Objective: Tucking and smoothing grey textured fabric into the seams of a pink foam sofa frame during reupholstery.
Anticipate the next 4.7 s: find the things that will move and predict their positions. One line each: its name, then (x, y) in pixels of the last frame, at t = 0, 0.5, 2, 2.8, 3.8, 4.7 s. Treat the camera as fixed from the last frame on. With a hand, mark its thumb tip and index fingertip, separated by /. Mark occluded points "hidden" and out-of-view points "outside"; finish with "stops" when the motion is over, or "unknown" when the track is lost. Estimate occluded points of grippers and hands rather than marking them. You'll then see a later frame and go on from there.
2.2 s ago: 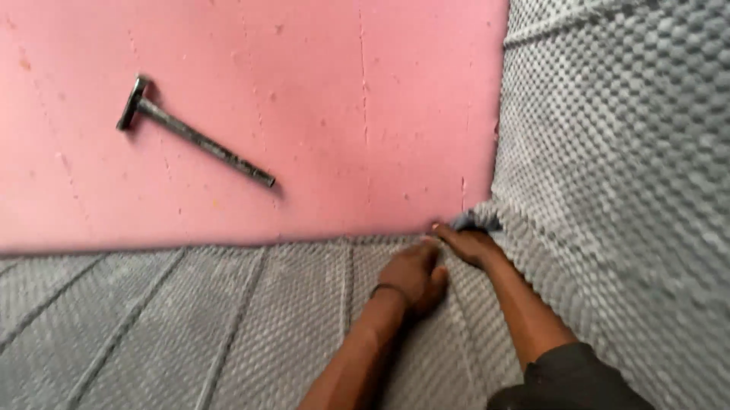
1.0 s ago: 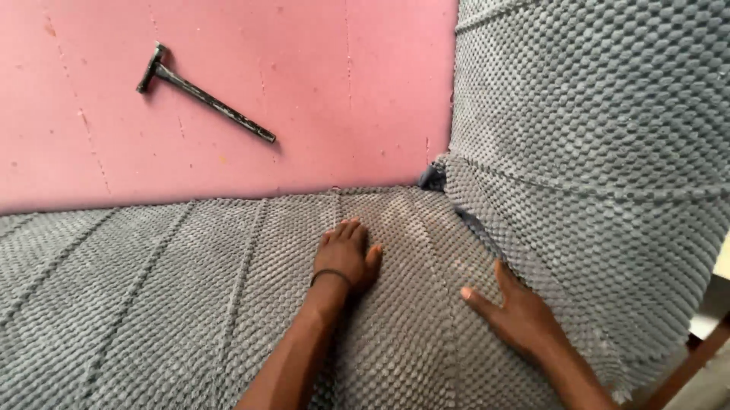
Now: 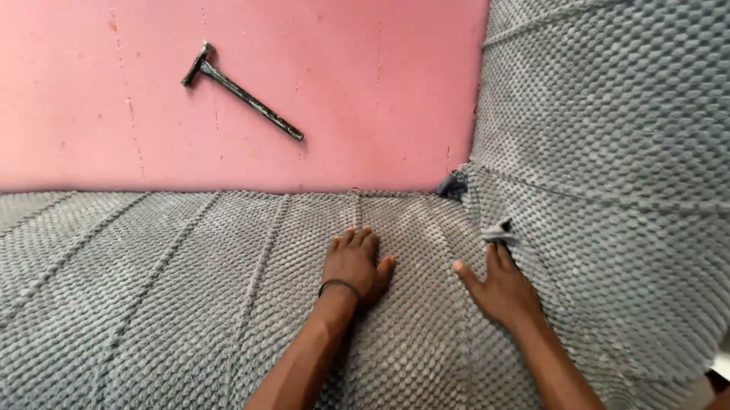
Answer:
grey textured backrest fabric: (262, 296) (261, 298) (295, 328) (275, 275) (267, 316) (270, 299)
left hand: (392, 257)/(376, 239) (400, 266)/(377, 242) outside/(469, 364) (473, 254)/(434, 222) (375, 252)/(338, 260) (364, 248)/(338, 257)
right hand: (455, 263)/(489, 249) (441, 236)/(478, 229) (469, 384)/(455, 341) (432, 230)/(414, 219) (456, 283)/(468, 254) (401, 268)/(420, 230)

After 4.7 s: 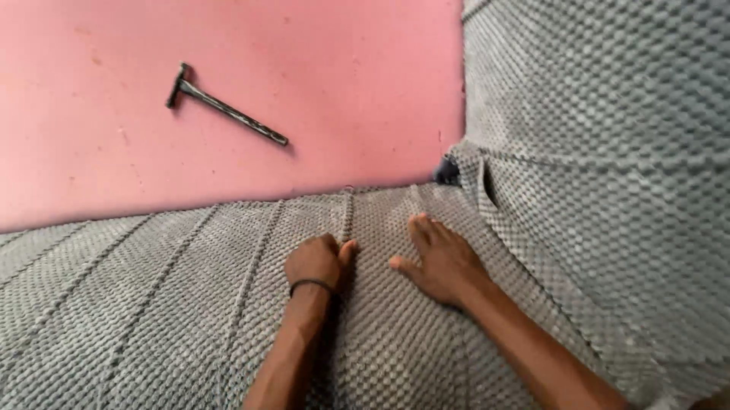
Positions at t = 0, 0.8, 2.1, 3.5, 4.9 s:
grey textured backrest fabric: (262, 302) (251, 308) (250, 269) (250, 283) (144, 406)
left hand: (357, 243)/(333, 254) (355, 332)/(352, 303) (359, 193)/(352, 194) (356, 195)/(355, 199) (293, 409)/(240, 384)
right hand: (393, 261)/(413, 219) (373, 402)/(377, 341) (360, 201)/(370, 206) (351, 189)/(360, 193) outside/(275, 375)

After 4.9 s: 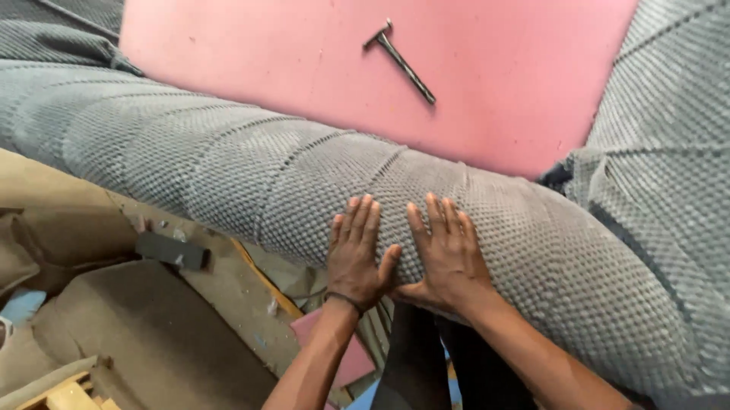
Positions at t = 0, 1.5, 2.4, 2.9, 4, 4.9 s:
grey textured backrest fabric: (308, 188) (303, 178) (295, 163) (302, 169) (313, 156) (306, 176)
left hand: (402, 248)/(377, 205) (412, 194)/(404, 176) (415, 168)/(406, 162) (409, 170)/(404, 172) (408, 161)/(405, 168) (396, 157)/(388, 155)
right hand: (402, 293)/(409, 207) (409, 206)/(401, 190) (410, 173)/(413, 186) (408, 165)/(411, 175) (416, 154)/(407, 151) (423, 193)/(438, 180)

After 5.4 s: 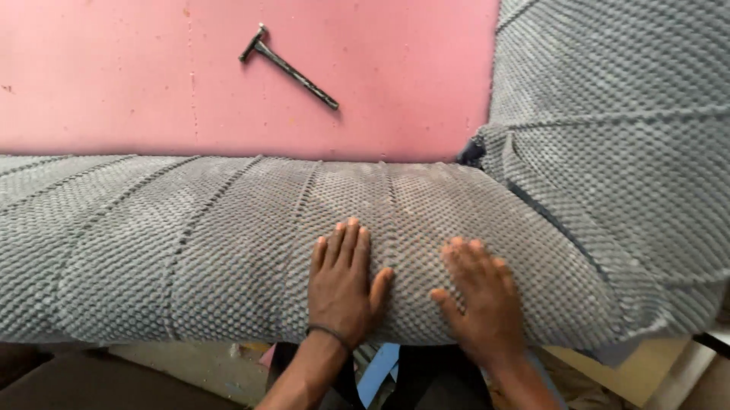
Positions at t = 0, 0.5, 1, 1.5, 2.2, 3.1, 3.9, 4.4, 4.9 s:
grey textured backrest fabric: (251, 245) (292, 258) (305, 256) (240, 211) (240, 211) (48, 256) (14, 230) (31, 210) (56, 227)
left hand: (389, 270)/(365, 229) (496, 313)/(468, 267) (483, 255)/(440, 226) (475, 268)/(446, 230) (241, 250)/(162, 238) (62, 292)/(10, 274) (21, 287)/(15, 232) outside (5, 267)/(57, 205)
right hand: (436, 293)/(446, 251) (553, 274)/(568, 244) (547, 272)/(569, 244) (507, 293)/(538, 257) (512, 277)/(542, 245) (115, 316)/(103, 267) (24, 322)/(26, 236) (14, 266)/(39, 228) (22, 237)/(59, 210)

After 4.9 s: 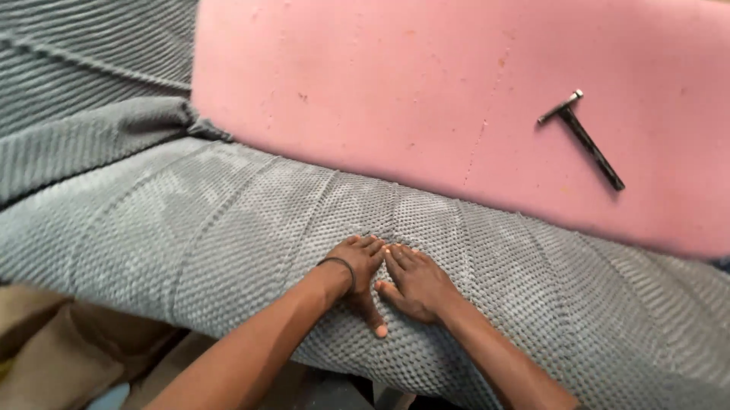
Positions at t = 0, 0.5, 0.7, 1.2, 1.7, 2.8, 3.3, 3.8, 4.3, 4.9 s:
grey textured backrest fabric: (399, 279) (399, 244) (395, 236) (394, 252) (420, 290) (430, 287) (430, 262) (435, 254) (444, 289) (468, 301)
left hand: (370, 314)/(388, 251) (412, 228)/(394, 200) (405, 204)/(402, 188) (399, 220)/(390, 197) (409, 283)/(399, 258) (449, 326)/(454, 279) (480, 271)/(457, 232) (472, 227)/(455, 210) (467, 249)/(452, 235) outside
right hand: (377, 285)/(385, 255) (386, 218)/(393, 210) (392, 203)/(391, 200) (392, 203)/(396, 200) (492, 340)/(495, 308) (454, 308)/(456, 280) (450, 258)/(447, 240) (446, 220)/(435, 221) (509, 241)/(501, 231) outside/(552, 405)

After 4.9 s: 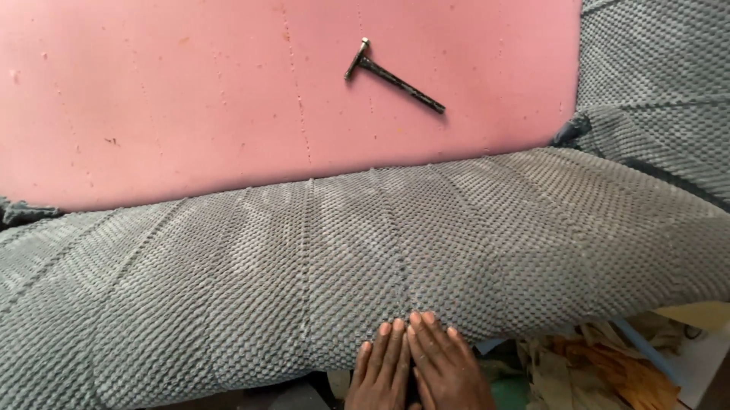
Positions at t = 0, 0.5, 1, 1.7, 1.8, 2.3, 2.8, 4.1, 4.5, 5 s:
grey textured backrest fabric: (331, 268) (341, 267) (327, 261) (331, 243) (327, 248) (322, 275) (322, 275) (259, 274) (273, 277) (284, 284)
left hand: (409, 373)/(408, 332) (402, 291)/(395, 254) (404, 244)/(386, 216) (384, 194)/(380, 187) (380, 185)/(378, 177) (328, 241)/(310, 222) (312, 322)/(269, 295) (150, 355)/(149, 312) (111, 348)/(125, 291) (151, 305)/(172, 253)
right hand: (413, 369)/(407, 330) (402, 285)/(393, 251) (386, 230)/(382, 217) (379, 210)/(376, 204) (379, 204)/(376, 196) (379, 153)/(389, 111) (407, 271)/(415, 237) (125, 389)/(120, 330) (172, 362)/(162, 287) (165, 277)/(176, 257)

